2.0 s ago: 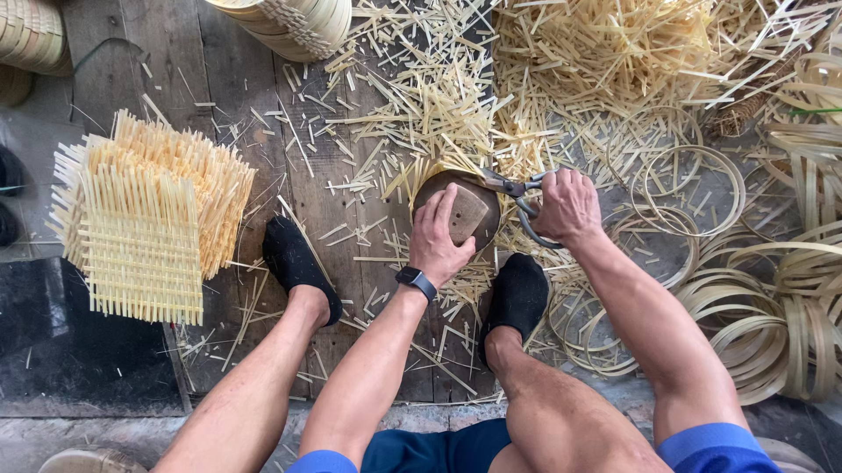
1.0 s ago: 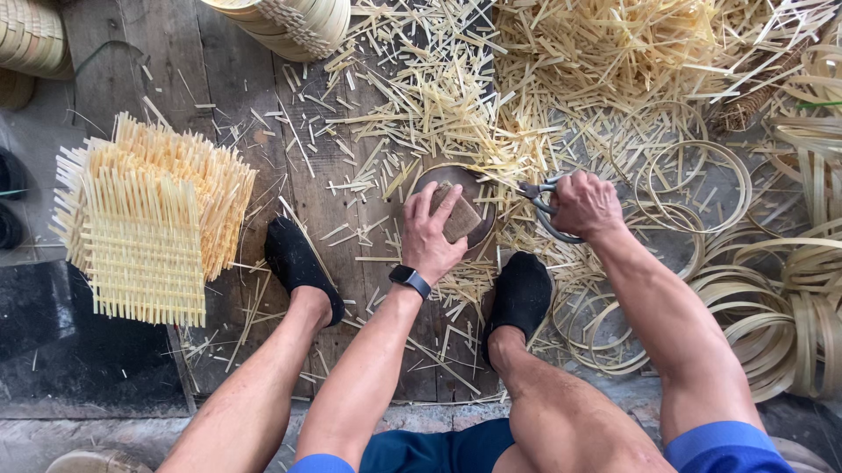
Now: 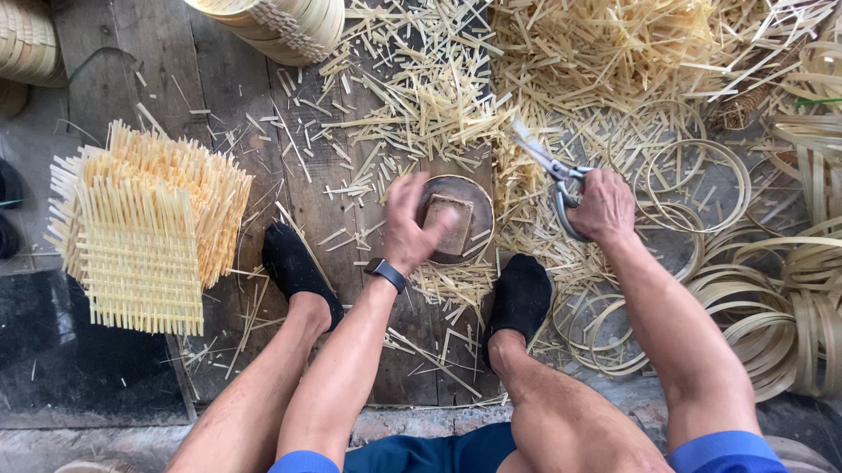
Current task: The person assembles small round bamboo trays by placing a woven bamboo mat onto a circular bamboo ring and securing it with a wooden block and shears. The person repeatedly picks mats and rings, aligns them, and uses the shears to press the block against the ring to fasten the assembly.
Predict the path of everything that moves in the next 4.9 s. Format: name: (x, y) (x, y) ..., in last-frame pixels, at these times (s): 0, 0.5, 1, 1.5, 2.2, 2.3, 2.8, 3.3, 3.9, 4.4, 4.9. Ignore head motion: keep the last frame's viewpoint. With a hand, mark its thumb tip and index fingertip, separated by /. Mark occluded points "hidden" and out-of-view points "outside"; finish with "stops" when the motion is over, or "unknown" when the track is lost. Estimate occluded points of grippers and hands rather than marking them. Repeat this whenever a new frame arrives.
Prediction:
metal shears: (559, 172) (565, 153) stops
round wooden block with square handle: (453, 219) (474, 228) (476, 229) (475, 223) (485, 218) (489, 216) (492, 214) (565, 188) (557, 195) (553, 182) (553, 179)
round woven bamboo tray: (453, 219) (473, 227) (474, 228) (473, 224) (464, 210) (466, 209) (471, 204) (432, 206) (358, 36) outside outside
left hand: (448, 218)/(425, 179) (454, 199)/(447, 189) (432, 218)/(425, 221) (433, 228)/(435, 230) (448, 245)/(436, 228) (457, 234)/(445, 210) (456, 200)/(455, 184) (403, 179)/(390, 174) (366, 108)/(377, 101) outside outside
right hand: (559, 196)/(588, 198) (501, 200)/(503, 195) (510, 225)/(511, 231) (512, 225)/(509, 227) (495, 236)/(513, 203) (475, 239)/(508, 202) (477, 234)/(503, 204) (539, 208)/(598, 173) (535, 213)/(592, 177) (537, 210)/(592, 170) (536, 207)/(594, 168)

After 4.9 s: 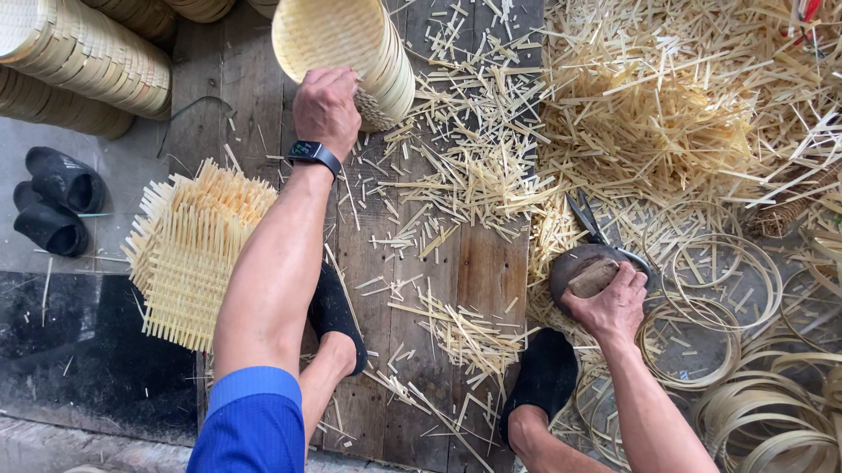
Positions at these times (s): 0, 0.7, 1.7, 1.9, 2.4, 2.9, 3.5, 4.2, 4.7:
round wooden block with square handle: (585, 275) (580, 282) (462, 304) (462, 304) hidden hidden hidden hidden hidden
round woven bamboo tray: (329, 35) (333, 69) stops
woven bamboo mat: (187, 276) (187, 276) (165, 296) (356, 260) (483, 306) (496, 297) (488, 302) stops
thin bamboo ring: hidden hidden hidden hidden (735, 311) (735, 311) (762, 296) outside outside
left hand: (350, 84)/(356, 74) (362, 112)/(357, 79) (193, 304)/(190, 293) (377, 322)/(385, 331) (427, 295)/(419, 280) (432, 288)/(425, 277) (407, 264)/(380, 246) (537, 425)/(563, 410) (450, 337)/(470, 397)
right hand: (564, 294)/(624, 264) (578, 289)/(617, 264) (537, 314)/(529, 315) (557, 305)/(534, 303) (518, 310)/(526, 295) (530, 303)/(536, 289) (724, 313)/(724, 316) outside (483, 418)/(479, 413)

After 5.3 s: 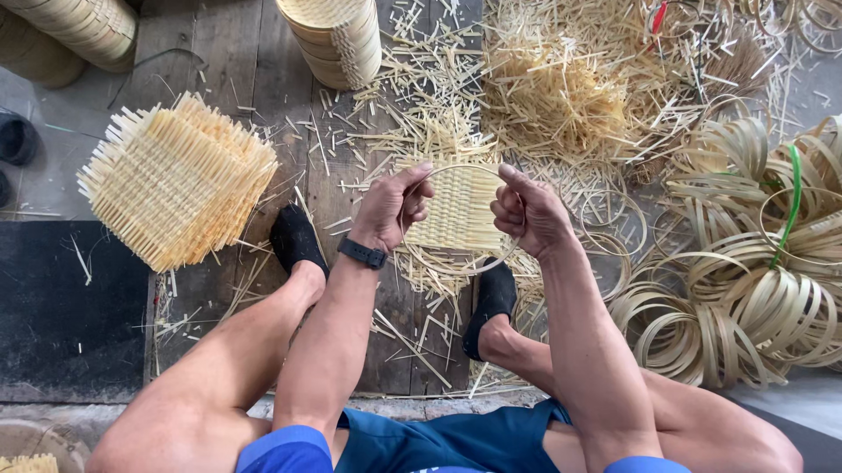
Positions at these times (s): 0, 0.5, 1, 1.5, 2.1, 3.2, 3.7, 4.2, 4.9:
woven bamboo mat: (458, 208) (458, 208) (458, 208) (458, 208) (458, 208) (438, 203) (435, 205) stops
thin bamboo ring: (462, 219) (436, 196) (433, 203) (433, 209) (430, 210) (437, 205) (435, 207) stops
left hand: (422, 167)/(419, 183) (391, 171)/(390, 176) (394, 198)/(389, 194) (393, 213)/(386, 208) (393, 199)/(386, 206) (433, 168)/(431, 165) (425, 174)/(428, 174) (428, 171)/(423, 178) (399, 187)/(395, 192)
right hand: (509, 169)/(518, 201) (479, 193)/(484, 192) (472, 202)/(477, 198) (473, 199)/(475, 197) (469, 203)/(472, 200) (433, 245)/(430, 260) (442, 174)/(447, 167) (445, 161)/(447, 179) (464, 151)/(466, 165)

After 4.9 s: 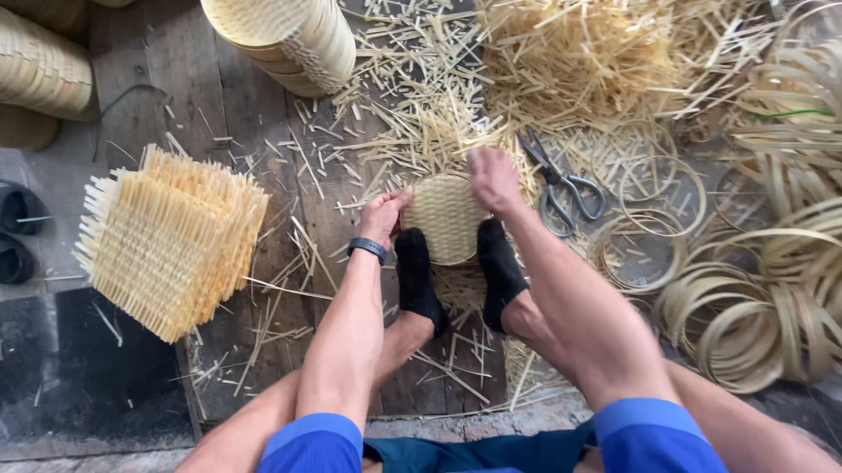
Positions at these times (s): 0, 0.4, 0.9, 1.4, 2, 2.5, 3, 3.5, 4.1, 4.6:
metal shears: (554, 177) (554, 177) (543, 205) (567, 174) (548, 222) (514, 210) (511, 208) (502, 208) (512, 209) (515, 215)
round wooden block with square handle: hidden (447, 186) (433, 232) (444, 227) (458, 225) (447, 227) stops
woven bamboo mat: (443, 219) (465, 196) (438, 218) (444, 220) (459, 226) (445, 227) stops
thin bamboo ring: (443, 219) (465, 198) hidden hidden hidden hidden hidden hidden hidden hidden
left hand: (407, 191)/(405, 195) (449, 229)/(443, 213) (448, 252)/(413, 218) (458, 250)/(431, 207) (442, 249)/(466, 206) (453, 254)/(433, 197) (466, 241)/(420, 197) (459, 244)/(450, 194) (463, 255)/(442, 200) (462, 257)/(458, 201)
right hand: (471, 148)/(478, 160) (609, 241)/(625, 246) (555, 237)/(564, 225) (564, 176)/(578, 175) (537, 240)/(564, 228) (533, 214)/(546, 211) (520, 222)/(546, 208) (515, 221)/(537, 203) (529, 218)/(546, 213) (536, 221)/(551, 213)

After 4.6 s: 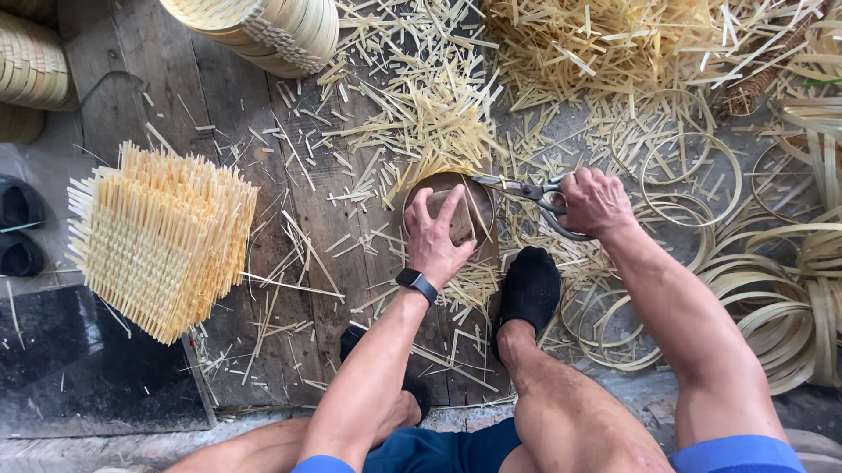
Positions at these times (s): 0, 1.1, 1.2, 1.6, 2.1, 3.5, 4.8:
metal shears: (531, 192) (549, 205) (529, 199) (531, 193) (568, 157) (562, 149) (562, 149)
round wooden block with square handle: (450, 212) (452, 212) (456, 213) (455, 218) (453, 220) (467, 227) (473, 217)
woven bamboo mat: (447, 205) (450, 208) (454, 209) (453, 215) (454, 217) (467, 226) (459, 206)
left hand: (466, 246)/(459, 186) (467, 237)/(436, 189) (466, 242)/(446, 191) (450, 249)/(457, 197) (430, 187)/(411, 169) (430, 226)/(425, 225) (432, 194)/(438, 189)
right hand: (557, 199)/(575, 188) (555, 226)/(587, 201) (540, 219)/(569, 198) (542, 212)/(572, 190) (565, 192)/(599, 178) (506, 219)/(507, 225) (457, 244)/(488, 219)

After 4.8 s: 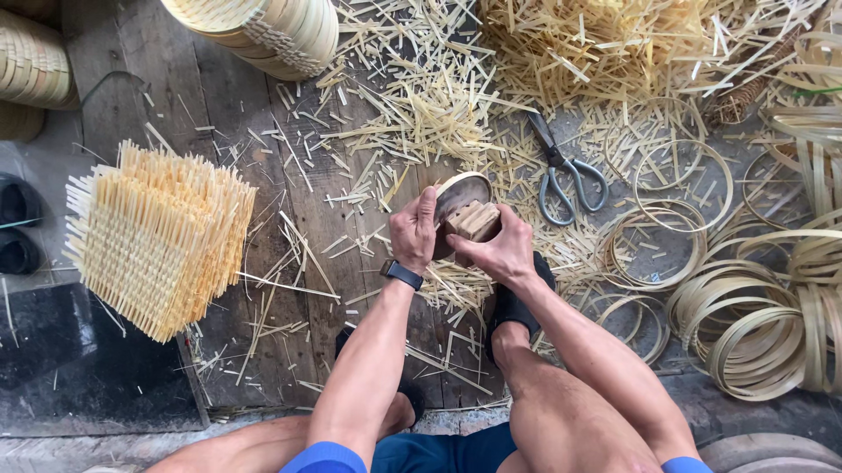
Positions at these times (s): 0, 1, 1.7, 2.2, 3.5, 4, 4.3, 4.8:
round wooden block with square handle: (468, 215) (555, 201) (553, 195) (540, 187) (428, 197) (428, 197) (428, 197) hidden
woven bamboo mat: (455, 204) (438, 179) outside outside stops
thin bamboo ring: hidden (436, 179) outside outside hidden hidden hidden hidden
woven bamboo mat: (145, 250) (145, 250) (145, 250) (145, 250) (134, 232) (151, 231) (100, 230) (424, 214)
left hand: (429, 191)/(434, 187) (443, 224)/(450, 213) (251, 2)/outside (396, 114)/(389, 110) (238, 241)/(213, 229) (141, 277)/(135, 283) (62, 276)/(63, 280) (368, 201)/(365, 201)
right hand: (453, 240)/(483, 218) (536, 212)/(579, 194) (536, 208)/(579, 188) (540, 185)/(565, 171) (485, 226)/(482, 228) (488, 228)/(484, 229) (489, 225)/(486, 226) (465, 211)/(473, 199)

